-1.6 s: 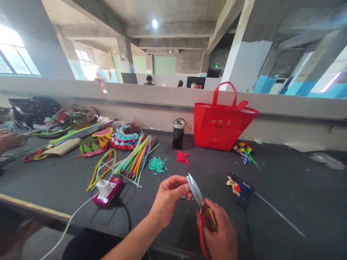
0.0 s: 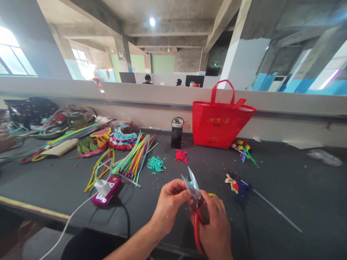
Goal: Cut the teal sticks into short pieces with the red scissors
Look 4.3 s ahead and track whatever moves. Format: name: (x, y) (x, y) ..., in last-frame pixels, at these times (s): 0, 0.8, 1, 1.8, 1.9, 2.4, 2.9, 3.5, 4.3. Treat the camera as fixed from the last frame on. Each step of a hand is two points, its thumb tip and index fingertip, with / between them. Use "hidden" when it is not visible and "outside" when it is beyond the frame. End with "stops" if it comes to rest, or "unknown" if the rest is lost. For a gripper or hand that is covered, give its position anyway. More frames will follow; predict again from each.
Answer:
red and yellow scissors: (198, 201) (207, 198) (209, 194) (205, 198) (201, 206) (196, 206) (196, 206) (210, 195) (202, 197)
short teal stick piece: (191, 185) (191, 185) (194, 192) (191, 188) (191, 187) (192, 187) (192, 190) (195, 196) (190, 187)
left hand: (195, 192)/(191, 192) (193, 191)/(190, 186) (195, 198)/(191, 190) (192, 193)/(192, 197) (191, 189)/(190, 192) (194, 192)/(193, 197) (195, 193)/(194, 196) (195, 198)/(193, 203) (189, 189)/(187, 193)
right hand: (193, 206)/(199, 191) (198, 200)/(201, 190) (198, 196)/(202, 184) (197, 201)/(201, 188) (196, 208)/(199, 192) (195, 212)/(194, 194) (194, 211)/(194, 196) (198, 195)/(202, 182) (195, 198)/(198, 183)

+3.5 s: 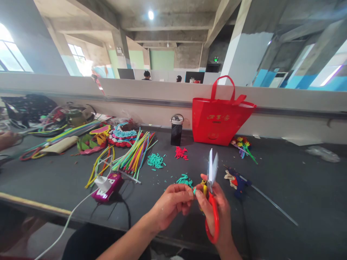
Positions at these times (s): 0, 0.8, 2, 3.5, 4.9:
red and yellow scissors: (210, 190) (201, 193) (195, 204) (194, 202) (213, 185)
short teal stick piece: (195, 191) (189, 183) (183, 176) (180, 175) (191, 189)
left hand: (194, 194)/(193, 199) (188, 185)/(187, 189) (185, 181)/(185, 184) (182, 177)/(182, 183) (192, 193)/(190, 198)
right hand: (198, 190)/(202, 178) (194, 193)/(197, 179) (193, 210)/(197, 193) (193, 207)/(195, 192) (203, 188)/(209, 179)

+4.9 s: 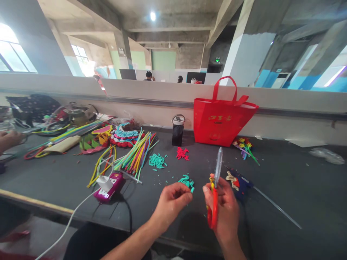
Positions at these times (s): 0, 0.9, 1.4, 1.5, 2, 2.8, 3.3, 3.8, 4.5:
red and yellow scissors: (215, 186) (198, 204) (201, 204) (199, 205) (198, 205) (208, 207) (203, 194) (206, 191) (196, 204)
short teal stick piece: (192, 190) (185, 179) (185, 176) (185, 176) (185, 177) (169, 164) (192, 193) (194, 193) (188, 181)
left hand: (194, 194)/(192, 199) (188, 183)/(186, 188) (185, 180)/(185, 187) (185, 180)/(185, 186) (184, 180)/(184, 185) (170, 167)/(169, 168) (194, 196)/(193, 201) (194, 197)/(194, 202) (189, 185)/(188, 188)
right hand: (205, 189)/(211, 179) (199, 210)/(198, 197) (198, 208)/(201, 197) (198, 208)/(200, 197) (198, 209)/(199, 199) (201, 209)/(207, 199) (194, 195)/(200, 184) (197, 193)/(203, 182) (192, 207)/(196, 194)

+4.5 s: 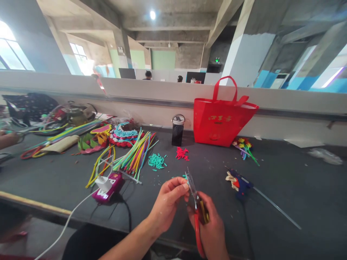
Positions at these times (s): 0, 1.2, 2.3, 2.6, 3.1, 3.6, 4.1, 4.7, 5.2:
red and yellow scissors: (196, 204) (196, 205) (197, 206) (197, 206) (198, 207) (209, 206) (234, 207) (209, 208) (202, 203)
short teal stick piece: (188, 181) (190, 184) (191, 186) (193, 186) (194, 187) (171, 166) hidden hidden hidden
short teal stick piece: hidden hidden hidden hidden hidden hidden hidden (189, 170) (186, 178)
left hand: (190, 185)/(188, 189) (192, 188)/(190, 190) (193, 190)/(192, 191) (194, 191)/(194, 192) (197, 192)/(196, 195) (169, 169)/(171, 171) (173, 172)/(177, 171) (188, 173)/(189, 175) (188, 180)/(186, 182)
right hand: (192, 208)/(196, 195) (192, 207)/(194, 195) (191, 207)/(193, 194) (191, 207)/(192, 195) (194, 207)/(191, 196) (202, 208)/(207, 197) (221, 212)/(223, 198) (203, 212)/(210, 198) (197, 209)/(202, 194)

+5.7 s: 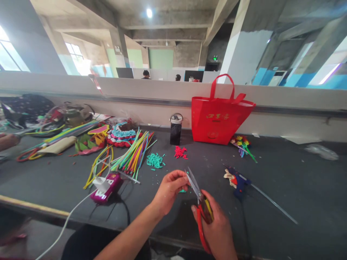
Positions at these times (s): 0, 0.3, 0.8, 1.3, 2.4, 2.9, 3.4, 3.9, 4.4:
red and yellow scissors: (201, 200) (199, 199) (199, 198) (199, 199) (197, 199) (207, 191) (206, 190) (210, 190) (207, 189)
short teal stick piece: (188, 176) (189, 178) (189, 179) (190, 178) (190, 179) (192, 184) (191, 184) (192, 187) (194, 190)
left hand: (190, 179)/(188, 180) (192, 181)/(189, 182) (193, 182)/(191, 184) (192, 182)/(190, 183) (193, 183)/(191, 184) (194, 188)/(193, 188) (193, 189)/(191, 188) (195, 189)/(192, 193) (196, 196)/(193, 197)
right hand: (195, 207)/(202, 192) (193, 205)/(200, 190) (193, 204)/(199, 189) (192, 204)/(199, 189) (196, 200)/(197, 189) (195, 192)/(198, 182) (194, 191)/(200, 180) (198, 190)/(204, 179) (197, 188)/(203, 178)

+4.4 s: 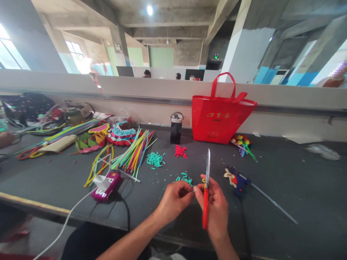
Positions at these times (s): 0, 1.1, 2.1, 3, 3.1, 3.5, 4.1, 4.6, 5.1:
red and yellow scissors: (207, 188) (196, 202) (201, 199) (208, 187) (204, 191) (200, 195) (195, 197) stops
short teal stick piece: (194, 188) (186, 178) (189, 181) (190, 181) (190, 181) (184, 176) stops
left hand: (196, 194)/(192, 196) (190, 184)/(188, 188) (190, 185)/(189, 188) (193, 188)/(192, 187) (193, 188)/(191, 187) (187, 180)/(186, 181) (188, 182)/(186, 188) stops
right hand: (196, 187)/(203, 177) (191, 205)/(194, 190) (193, 199)/(194, 190) (196, 188)/(201, 178) (195, 189)/(201, 179) (196, 197)/(199, 184) (197, 201)/(194, 187) stops

